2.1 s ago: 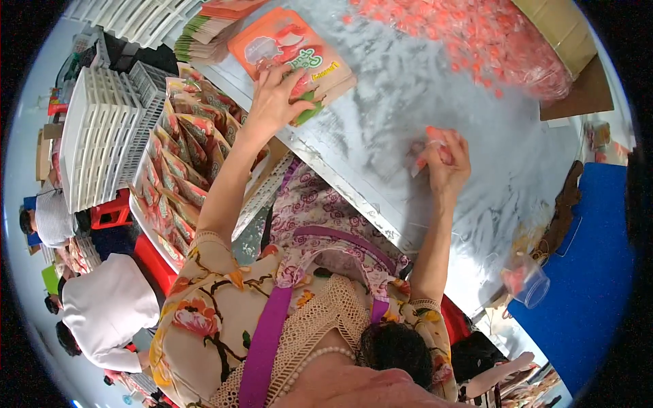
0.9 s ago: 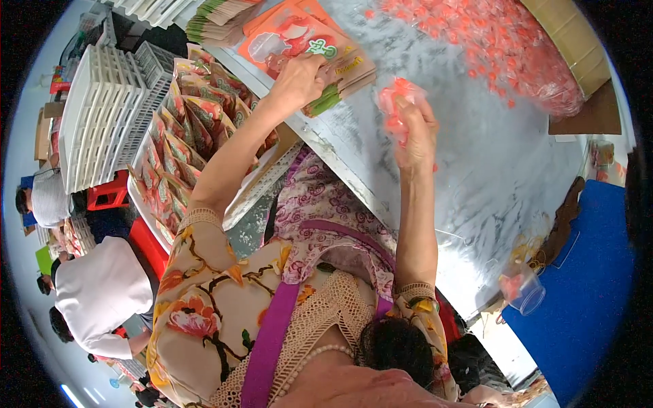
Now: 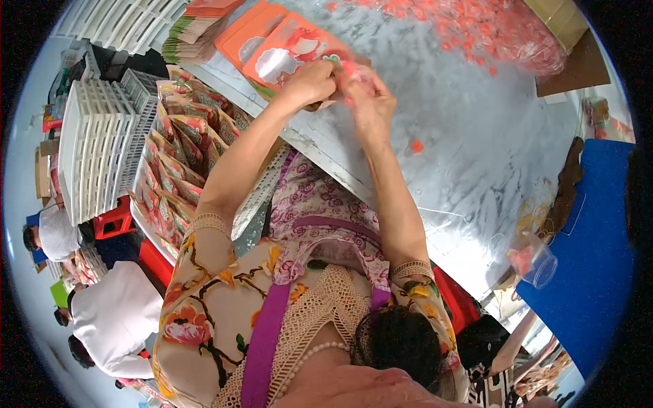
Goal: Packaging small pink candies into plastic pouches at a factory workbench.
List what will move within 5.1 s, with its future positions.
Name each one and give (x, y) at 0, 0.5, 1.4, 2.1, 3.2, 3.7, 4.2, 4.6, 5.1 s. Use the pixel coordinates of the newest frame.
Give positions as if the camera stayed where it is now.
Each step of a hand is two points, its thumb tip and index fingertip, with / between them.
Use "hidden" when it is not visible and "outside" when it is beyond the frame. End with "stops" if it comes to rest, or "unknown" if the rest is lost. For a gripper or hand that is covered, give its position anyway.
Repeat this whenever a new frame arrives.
orange printed candy pouch: (296, 54) (298, 54) (309, 49) (311, 53) (386, 51) (410, 67) (384, 62) (370, 50) (375, 57)
handful of wrapped pink candies: (354, 80) (344, 89) (341, 88) (349, 89) (398, 90) hidden hidden hidden hidden
left hand: (331, 84)/(334, 84) (321, 72)/(326, 71) (325, 79)/(348, 79) (341, 76)/(357, 68) (389, 65)/(395, 59) (426, 62)/(430, 51) outside (359, 9)/outside (362, 28)/(370, 9)
right hand: (345, 75)/(349, 67) (340, 84)/(344, 74) (336, 87)/(340, 73) (358, 76)/(353, 72) (405, 83)/(403, 66) (423, 73)/(411, 62) (411, 138)/(410, 117) (350, 133)/(344, 120) (427, 56)/(440, 28)

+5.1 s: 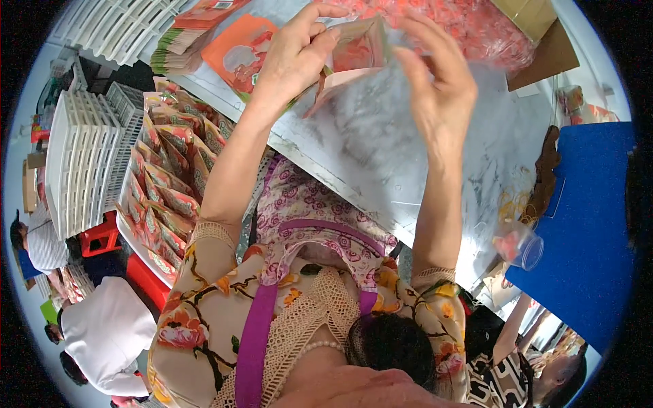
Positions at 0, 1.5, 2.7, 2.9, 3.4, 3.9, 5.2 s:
orange printed candy pouch: (349, 61) (364, 108) (345, 127) (299, 121) (118, 188) hidden hidden
left hand: (337, 36)/(344, 18) (347, 101)/(353, 91) (336, 101)/(342, 93) (278, 103)/(266, 81) (127, 205)/(107, 194) (138, 268)/(131, 265) (376, 144)/(392, 116)
right hand: (394, 54)/(404, 29) (408, 101)/(407, 103) (396, 117)/(399, 107) (358, 97)/(354, 77) (139, 212)/(120, 199) (436, 38)/(441, 30) (429, 151)/(424, 137)

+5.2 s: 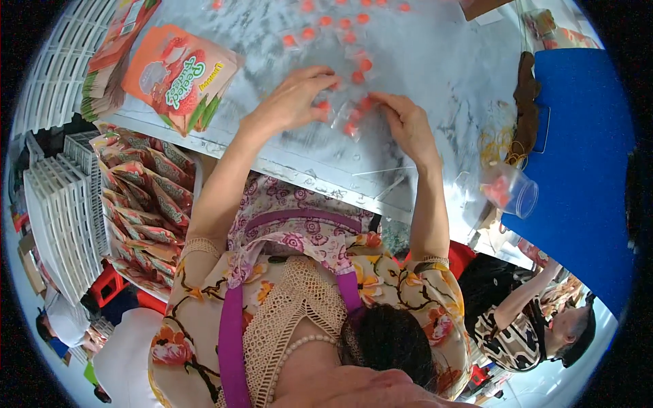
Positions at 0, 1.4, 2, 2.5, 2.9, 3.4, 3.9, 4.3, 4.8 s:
handful of wrapped pink candies: (349, 112) (343, 123) (343, 123) (343, 123) (339, 114) (339, 117) (339, 117) (330, 105) (336, 94)
left hand: (324, 114)/(334, 79) (315, 47)/(325, 31) (299, 56)/(308, 38) (298, 78)/(307, 46) (306, 82)/(319, 53) (304, 26)/(312, 0) (310, 61)/(321, 26) (318, 84)/(319, 48) (343, 67)/(341, 51)
right hand: (387, 107)/(377, 93) (386, 69)/(381, 51) (375, 78)/(363, 53) (370, 64)/(347, 48) (379, 80)/(360, 63) (373, 25)/(356, 1) (356, 54)/(336, 33) (330, 159)/(377, 91) (309, 119)/(343, 61)

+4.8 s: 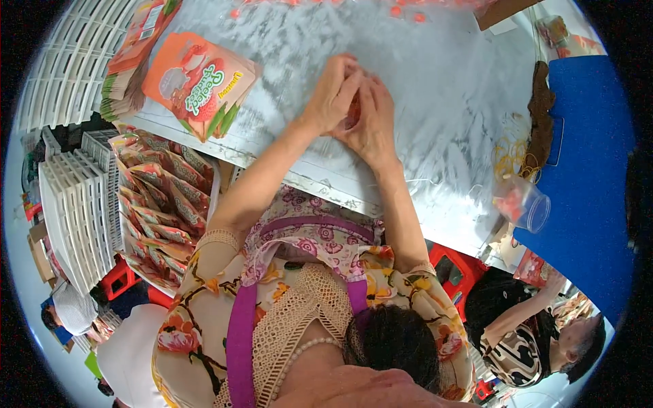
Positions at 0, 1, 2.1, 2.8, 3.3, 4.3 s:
orange printed candy pouch: (201, 84) (197, 80) (195, 84) (215, 68) (264, 50) (267, 47)
handful of wrapped pink candies: (352, 105) (376, 108) (297, 92) (287, 93) (310, 81) (329, 78)
single wrapped pink candy: hidden hidden hidden (280, 135) (292, 155) (292, 155)
left hand: (358, 79)/(357, 63) (223, 117)/(217, 94) (217, 101)/(219, 87) (251, 77)/(255, 65) (290, 83)/(303, 65) (297, 63)/(306, 45)
right hand: (325, 130)/(358, 74) (361, 106)/(362, 91) (275, 84)/(279, 70) (264, 88)/(267, 84) (290, 89)/(292, 83) (331, 62)/(320, 49)

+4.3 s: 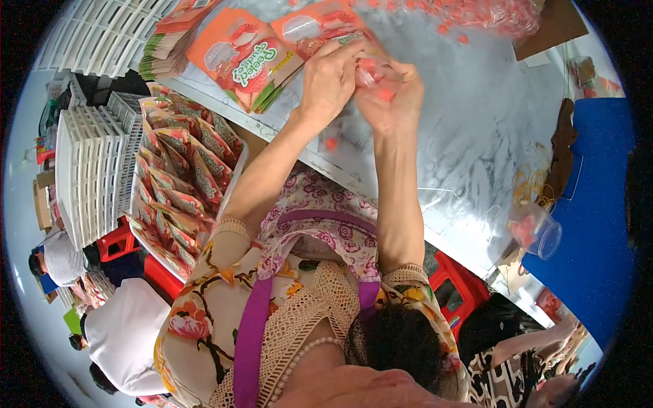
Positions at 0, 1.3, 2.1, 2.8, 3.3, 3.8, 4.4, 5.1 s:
orange printed candy pouch: (326, 36) (365, 41) (352, 34) (363, 64) (390, 80) (385, 90) (359, 114) (345, 124)
handful of wrapped pink candies: (375, 79) hidden hidden (367, 64) (388, 77) hidden hidden hidden
left hand: (351, 57)/(362, 42) (361, 38)/(374, 27) (321, 2)/outside (342, 41)/(355, 16) (346, 57)/(350, 43) (337, 60)/(338, 49) (360, 93)/(364, 82) (354, 106)/(355, 93)
right hand: (383, 62)/(375, 48) (366, 56)/(361, 47) (340, 141)/(337, 123) (391, 101)/(435, 65) (417, 109)/(421, 101) (429, 103)/(430, 101) (391, 99)/(400, 87) (376, 98)/(388, 90)

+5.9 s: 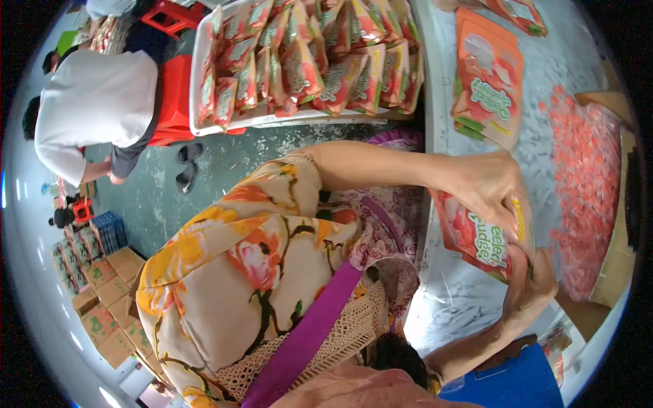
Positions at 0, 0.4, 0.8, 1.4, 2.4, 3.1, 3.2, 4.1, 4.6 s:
orange printed candy pouch: (482, 230) (481, 216) (487, 209) (486, 87) outside hidden hidden hidden hidden
handful of wrapped pink candies: hidden hidden hidden hidden hidden (528, 221) (515, 226) (480, 248) (468, 263)
left hand: (506, 235)/(507, 222) (500, 218)/(506, 206) (501, 213)/(503, 203) outside outside (490, 177)/(507, 185) (494, 197)/(511, 203) (482, 245)/(499, 243) (488, 216)/(499, 217)
right hand: (515, 243)/(522, 249) (511, 227)/(520, 232) (510, 220)/(519, 221) (530, 129)/(538, 120) (379, 4)/outside (544, 206)/(544, 203) (536, 223)/(535, 217) (491, 248)/(508, 237) (474, 259)/(494, 251)

